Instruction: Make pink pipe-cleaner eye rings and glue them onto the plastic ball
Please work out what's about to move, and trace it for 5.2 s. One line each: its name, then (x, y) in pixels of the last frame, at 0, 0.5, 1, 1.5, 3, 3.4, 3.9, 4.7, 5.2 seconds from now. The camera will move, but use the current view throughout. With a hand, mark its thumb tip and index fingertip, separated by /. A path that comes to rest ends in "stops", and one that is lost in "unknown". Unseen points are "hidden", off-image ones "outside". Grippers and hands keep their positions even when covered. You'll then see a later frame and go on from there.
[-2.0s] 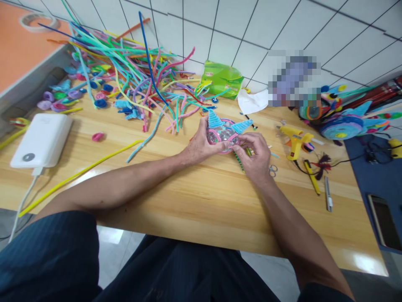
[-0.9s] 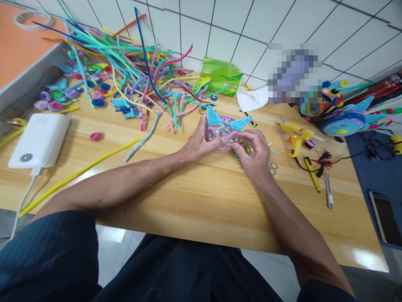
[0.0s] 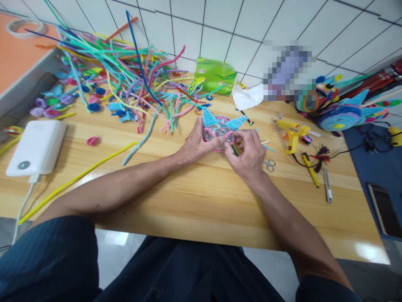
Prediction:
pink pipe-cleaner eye ring: (227, 138) (228, 138) (228, 138) (227, 138) (223, 138) (222, 137) (219, 139) (219, 136) (231, 136)
left hand: (225, 139)/(214, 116) (225, 142)/(215, 117) (225, 144)/(214, 119) (225, 144)/(215, 117) (221, 138)/(213, 117) (217, 138)/(211, 114) (212, 140)/(207, 115) (233, 157)/(212, 104) (224, 138)/(216, 113)
right hand: (226, 142)/(230, 136) (228, 144)/(229, 134) (227, 144)/(226, 132) (227, 143)/(226, 131) (229, 141)/(229, 132) (227, 140)/(229, 135) (226, 138)/(231, 133) (229, 138)/(232, 132) (237, 135)/(243, 130)

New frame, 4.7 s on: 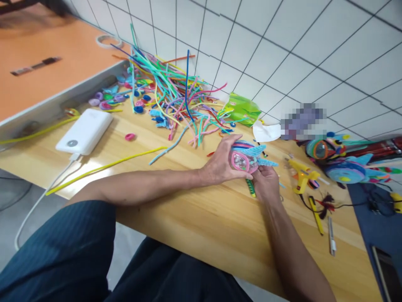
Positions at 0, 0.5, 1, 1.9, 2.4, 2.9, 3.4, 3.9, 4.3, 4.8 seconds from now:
pink pipe-cleaner eye ring: (241, 161) (252, 164) (249, 163) (246, 163) stops
left hand: (251, 184)/(242, 135) (248, 165)/(242, 141) (242, 159)/(239, 144) (246, 166)/(238, 145) (248, 167)/(237, 148) (249, 172)/(238, 144) (241, 171)/(240, 146) (241, 170)/(249, 160) stops
right hand: (249, 165)/(251, 160) (257, 165)/(263, 162) (260, 165)/(258, 165) (254, 164)/(252, 165) (253, 165)/(252, 165) (251, 165)/(252, 165) (251, 165)/(251, 165) stops

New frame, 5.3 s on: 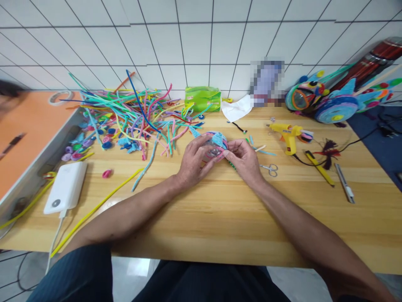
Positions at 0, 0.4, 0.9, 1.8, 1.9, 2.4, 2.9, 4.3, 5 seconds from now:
pink pipe-cleaner eye ring: (217, 154) (218, 154) (218, 153) (221, 146) (222, 146) (211, 144) (211, 149) (216, 151) (216, 151)
yellow hot glue gun: (288, 133) (288, 133) (288, 133) (288, 133) (288, 133) (288, 133) (291, 133) (256, 136) (255, 135)
left hand: (218, 158)/(217, 148) (216, 159)/(217, 148) (212, 157)/(216, 147) (217, 157)/(226, 141) (217, 157)/(226, 141) (212, 152)/(215, 134) (211, 155)/(212, 136) (218, 159)/(214, 133) (218, 159)/(216, 134)
right hand: (221, 150)/(227, 146) (221, 151)/(223, 138) (221, 150)/(225, 138) (222, 143)/(227, 136) (222, 143)/(227, 136) (254, 143)/(258, 141) (285, 144)/(299, 139) (245, 147)/(251, 153) (245, 148)/(255, 154)

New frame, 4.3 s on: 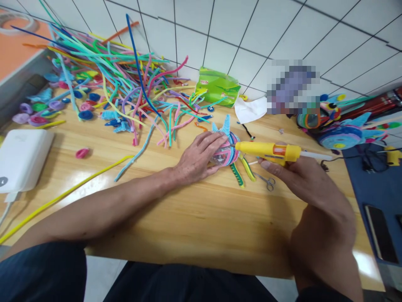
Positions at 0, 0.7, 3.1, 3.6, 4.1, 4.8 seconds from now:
yellow hot glue gun: (274, 152) (274, 151) hidden (310, 141) (295, 148) (298, 152)

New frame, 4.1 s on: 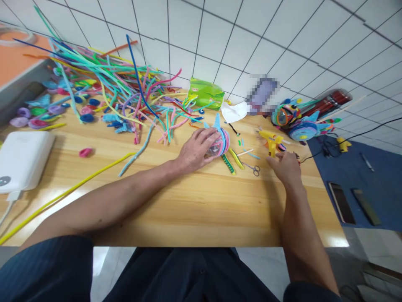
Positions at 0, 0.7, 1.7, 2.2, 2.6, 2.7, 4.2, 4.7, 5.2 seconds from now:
pink pipe-cleaner eye ring: (215, 148) (215, 149) (216, 148) (216, 147) (215, 148) (216, 147) (211, 140) (209, 139) (212, 142)
small metal scissors: (253, 169) (252, 166) (233, 148) (233, 148) (232, 149) (231, 149) (229, 150) (243, 148) (238, 146)
left hand: (213, 153)/(221, 136) (213, 154)/(221, 136) (217, 154)/(220, 136) (216, 154)/(221, 135) (217, 155)/(221, 135) (219, 157)/(218, 131) (217, 156)/(210, 128) (212, 145)/(208, 128) (215, 148)/(211, 129)
right hand: (266, 156)/(271, 157) (252, 164)/(251, 164) (229, 148)/(223, 145) (228, 147)/(223, 146) (228, 147)/(222, 146) (227, 148)/(222, 146) (225, 151)/(220, 149) (233, 148)/(231, 146) (227, 145)/(229, 140)

